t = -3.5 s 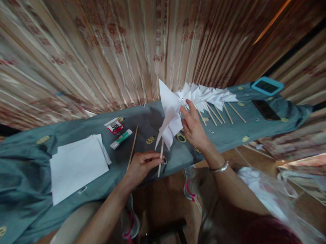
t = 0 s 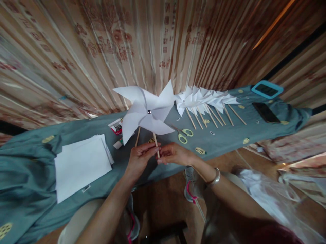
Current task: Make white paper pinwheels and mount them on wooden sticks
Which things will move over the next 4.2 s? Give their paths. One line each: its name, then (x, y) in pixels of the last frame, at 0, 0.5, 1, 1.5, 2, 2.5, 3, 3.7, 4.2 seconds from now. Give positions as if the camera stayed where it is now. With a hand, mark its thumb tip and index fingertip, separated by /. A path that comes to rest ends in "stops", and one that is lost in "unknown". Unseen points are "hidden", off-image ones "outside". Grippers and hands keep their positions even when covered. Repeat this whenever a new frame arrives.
white paper pinwheel on a wooden stick: (149, 114) (160, 107) (180, 95) (181, 97) (183, 103) (181, 104) stops
left hand: (160, 147)/(160, 145) (163, 148)/(161, 142) (164, 149)/(162, 144) (163, 150)/(161, 145) (163, 151)/(161, 145) (163, 150)/(161, 145) (164, 150)/(161, 145) (163, 150)/(161, 147) (139, 146)/(140, 143)
right hand: (156, 164)/(158, 162) (163, 155)/(166, 156) (180, 133)/(182, 134) (185, 129)/(188, 132) (187, 130)/(190, 132) (187, 128)/(192, 130) (189, 127)/(193, 131) (193, 123)/(193, 127) (173, 129)/(172, 132)

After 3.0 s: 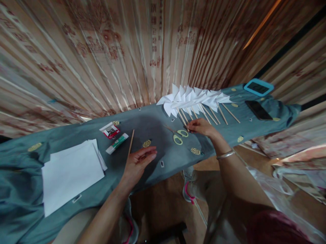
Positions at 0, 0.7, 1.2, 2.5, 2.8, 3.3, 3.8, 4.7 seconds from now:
square white paper sheet: hidden hidden hidden (77, 169) (76, 169) (73, 169) (140, 154) (154, 157)
left hand: (158, 154)/(156, 148) (157, 154)/(156, 150) (132, 150)/(134, 147) (103, 178)/(96, 164) (90, 176)/(93, 173) (68, 167)/(63, 166) (138, 172)/(144, 172) (159, 174)/(165, 167)
right hand: (185, 128)/(188, 131) (188, 123)/(188, 127) (167, 131)/(167, 133) (150, 145)/(148, 146) (150, 145)/(148, 145) (150, 144)/(148, 146) (159, 139)/(155, 139) (170, 156)/(162, 157)

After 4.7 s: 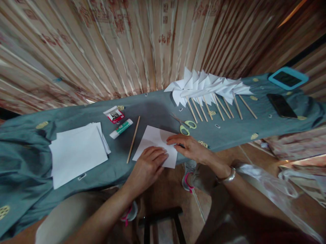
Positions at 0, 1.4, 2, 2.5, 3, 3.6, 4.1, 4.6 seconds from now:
square white paper sheet: (158, 146) (153, 140) (153, 139) (152, 139) (152, 141) (154, 140) (154, 140) (153, 143)
left hand: (161, 163)/(169, 156) (161, 168)/(162, 149) (162, 168)/(160, 148) (162, 166)/(161, 148) (146, 138)/(147, 134) (149, 139)/(150, 139) (149, 137)/(149, 137) (147, 136)/(147, 136)
right hand: (175, 146)/(166, 146) (164, 135)/(162, 133) (163, 131)/(162, 134) (160, 130)/(163, 134) (163, 136)/(164, 136) (164, 136)/(161, 135) (166, 138)/(167, 145) (160, 138)/(160, 140)

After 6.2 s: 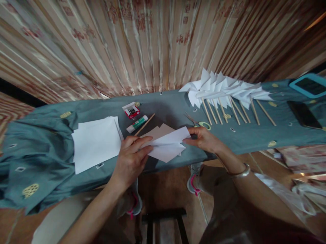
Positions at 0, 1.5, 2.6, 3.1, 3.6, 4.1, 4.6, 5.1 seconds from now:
square white paper sheet: (166, 132) (169, 141) (167, 142) (166, 142) (167, 142) (167, 141) (166, 140) (169, 140)
square white paper sheet: (163, 147) (103, 138) stops
left hand: (147, 148)/(153, 149) (170, 172)/(179, 159) (173, 171)/(174, 150) stops
right hand: (183, 142)/(179, 141) (185, 143)/(184, 147) (179, 144)/(174, 136) (178, 144)/(173, 137) (178, 144)/(172, 137) (178, 144)/(172, 136) (177, 147)/(176, 133) (195, 146)/(192, 133)

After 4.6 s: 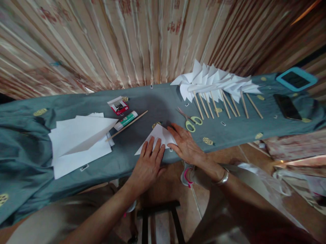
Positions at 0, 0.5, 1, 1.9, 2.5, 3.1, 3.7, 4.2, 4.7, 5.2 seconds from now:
square white paper sheet: (157, 137) (160, 137) (159, 137) (160, 140) (165, 142) (159, 142) (162, 144) stops
left hand: (163, 167)/(164, 146) (164, 167)/(166, 147) (163, 165)/(167, 147) (143, 171)/(143, 153) (160, 168)/(165, 152) (162, 170)/(165, 153) (164, 174)/(167, 156) (165, 174)/(167, 157) unknown
right hand: (168, 144)/(168, 129) (187, 142)/(183, 129) (179, 151)/(169, 148) (180, 149)/(171, 146) (186, 149)/(177, 148) (167, 144)/(164, 144) (167, 147)/(165, 149) (158, 142)/(154, 140) (156, 141)/(151, 139) (159, 141)/(157, 138)

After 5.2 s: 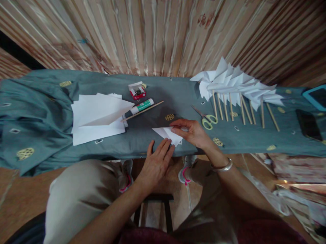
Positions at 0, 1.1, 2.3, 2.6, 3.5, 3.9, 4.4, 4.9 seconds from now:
square white paper sheet: (171, 134) (175, 135) (181, 137) (181, 138) (180, 134) (180, 135) (179, 138) (177, 141)
left hand: (170, 162)/(175, 147) (159, 151)/(163, 137) (161, 148)/(163, 133) (162, 149)/(164, 133) (173, 135)/(173, 119) (174, 136)/(176, 122) (174, 136)/(176, 124) (176, 140)/(179, 126)
right hand: (171, 130)/(169, 127) (181, 151)/(176, 136) (194, 132)/(190, 126) (193, 133)/(190, 127) (188, 131)/(187, 125) (186, 132)/(185, 126) (182, 136)/(181, 130) (182, 131)/(178, 132)

